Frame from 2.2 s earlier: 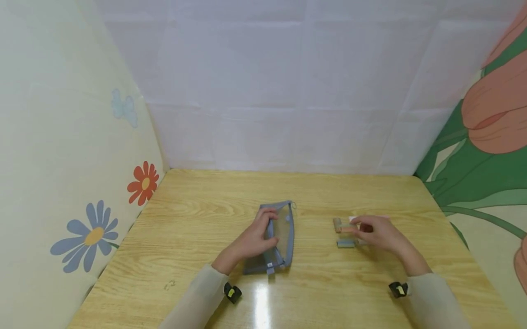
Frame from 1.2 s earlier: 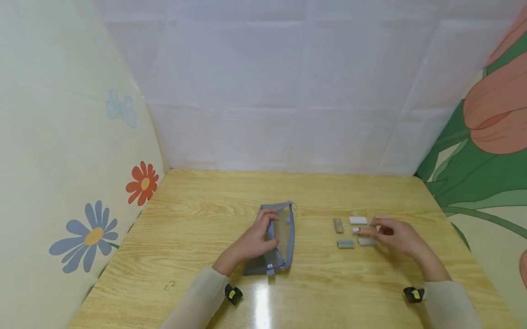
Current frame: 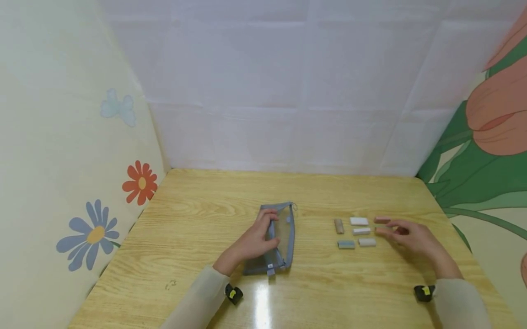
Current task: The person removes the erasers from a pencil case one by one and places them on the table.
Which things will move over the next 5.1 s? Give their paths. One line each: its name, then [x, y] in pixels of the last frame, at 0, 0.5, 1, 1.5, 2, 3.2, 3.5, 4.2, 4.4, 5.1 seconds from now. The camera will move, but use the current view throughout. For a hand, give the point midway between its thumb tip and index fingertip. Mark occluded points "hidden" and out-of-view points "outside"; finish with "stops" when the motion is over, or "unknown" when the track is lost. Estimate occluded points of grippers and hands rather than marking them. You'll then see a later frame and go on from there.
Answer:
left hand: [270, 229] [269, 229] [269, 229] [269, 230] [270, 230] [269, 229] [269, 229] [269, 229] [268, 229] [257, 226]
right hand: [376, 230] [380, 232] [379, 232] [380, 232] [375, 227] [355, 228] [348, 228] [330, 230] [324, 231] [292, 239]

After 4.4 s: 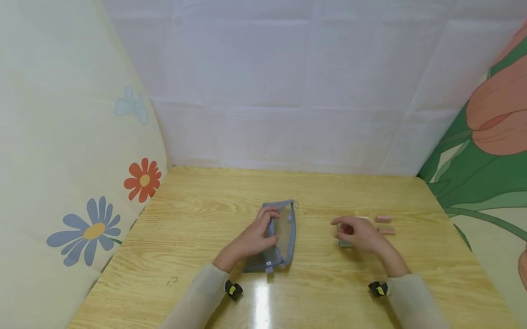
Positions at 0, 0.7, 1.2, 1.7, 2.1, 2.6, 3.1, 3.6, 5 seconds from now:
gray mesh pencil case: [273, 237] [264, 235] [261, 231] [260, 231] [258, 232] [258, 232] [256, 232] [254, 234] [256, 238]
left hand: [269, 227] [258, 224] [250, 220] [251, 220] [251, 221] [243, 222] [237, 224] stops
right hand: [325, 230] [293, 237] [275, 236] [255, 242] [250, 251] [248, 244] [245, 244] [244, 245] [257, 242]

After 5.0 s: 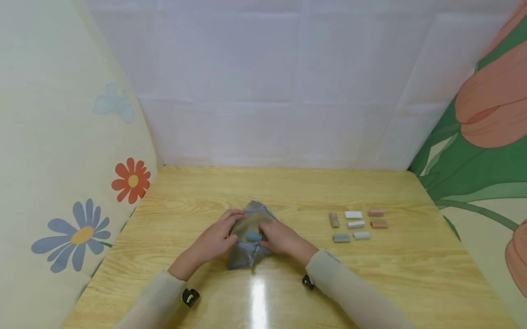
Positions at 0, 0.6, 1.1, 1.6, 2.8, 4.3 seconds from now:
bright blue eraser: [254, 238] [262, 230] [275, 224] [286, 223] [316, 218] [373, 227]
left hand: [231, 226] [237, 223] [247, 223] [253, 222] [255, 223] [258, 238]
right hand: [251, 240] [258, 233] [271, 228] [282, 226] [312, 222] [365, 228]

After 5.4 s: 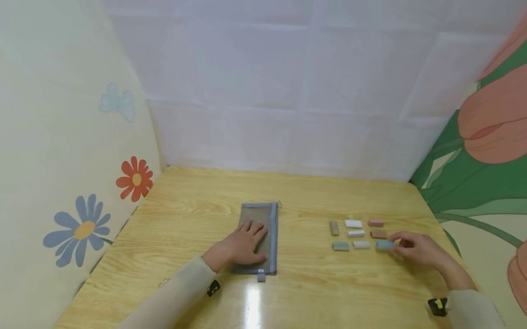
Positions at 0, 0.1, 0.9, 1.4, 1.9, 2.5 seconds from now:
right hand: [382, 246] [382, 246] [381, 249] [381, 250] [379, 247] [366, 236]

